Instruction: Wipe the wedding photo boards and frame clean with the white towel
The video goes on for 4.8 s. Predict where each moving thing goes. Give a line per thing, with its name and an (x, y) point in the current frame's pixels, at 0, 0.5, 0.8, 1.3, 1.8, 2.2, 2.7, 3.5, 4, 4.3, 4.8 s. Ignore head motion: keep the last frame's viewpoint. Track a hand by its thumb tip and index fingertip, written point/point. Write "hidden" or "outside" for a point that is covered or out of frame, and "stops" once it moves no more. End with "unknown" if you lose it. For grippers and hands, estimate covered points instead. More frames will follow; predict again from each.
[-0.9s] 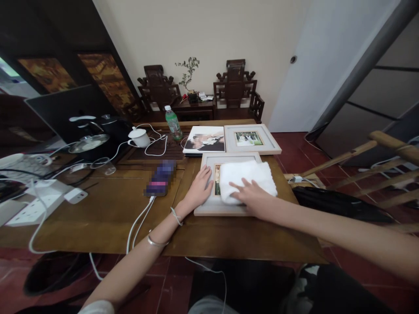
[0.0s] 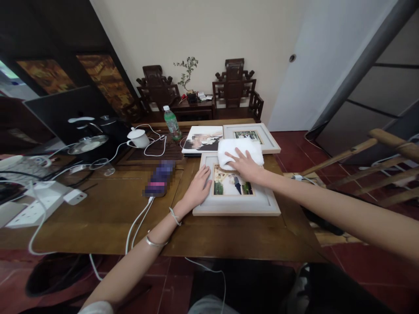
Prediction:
white folded towel: (240, 153) (244, 202) (231, 185) (227, 161) (264, 188) (246, 192) (282, 193) (274, 159) (264, 196) (229, 181) (226, 143)
left hand: (211, 180)/(213, 170) (212, 178)/(212, 170) (208, 172)/(210, 165) (205, 172)/(207, 163) (211, 178)/(213, 170) (211, 178)/(213, 171) (211, 178)/(214, 172) (211, 178)/(214, 172) (209, 176)/(212, 168) (206, 171)/(209, 164) (209, 179)/(213, 169)
right hand: (243, 168)/(227, 166) (252, 226)/(223, 220) (230, 213)/(215, 204) (214, 179)/(212, 177) (256, 215)/(246, 210) (236, 218)/(227, 211) (261, 212)/(254, 210) (263, 174)/(259, 174) (253, 222)/(241, 213) (219, 204)/(215, 201) (218, 159)/(214, 158)

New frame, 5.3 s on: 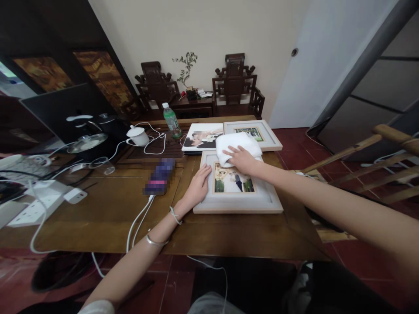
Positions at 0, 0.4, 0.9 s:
white folded towel: (238, 148) (273, 154) (268, 196)
right hand: (236, 162)/(229, 163) (271, 166)/(259, 168) (273, 213)/(248, 212)

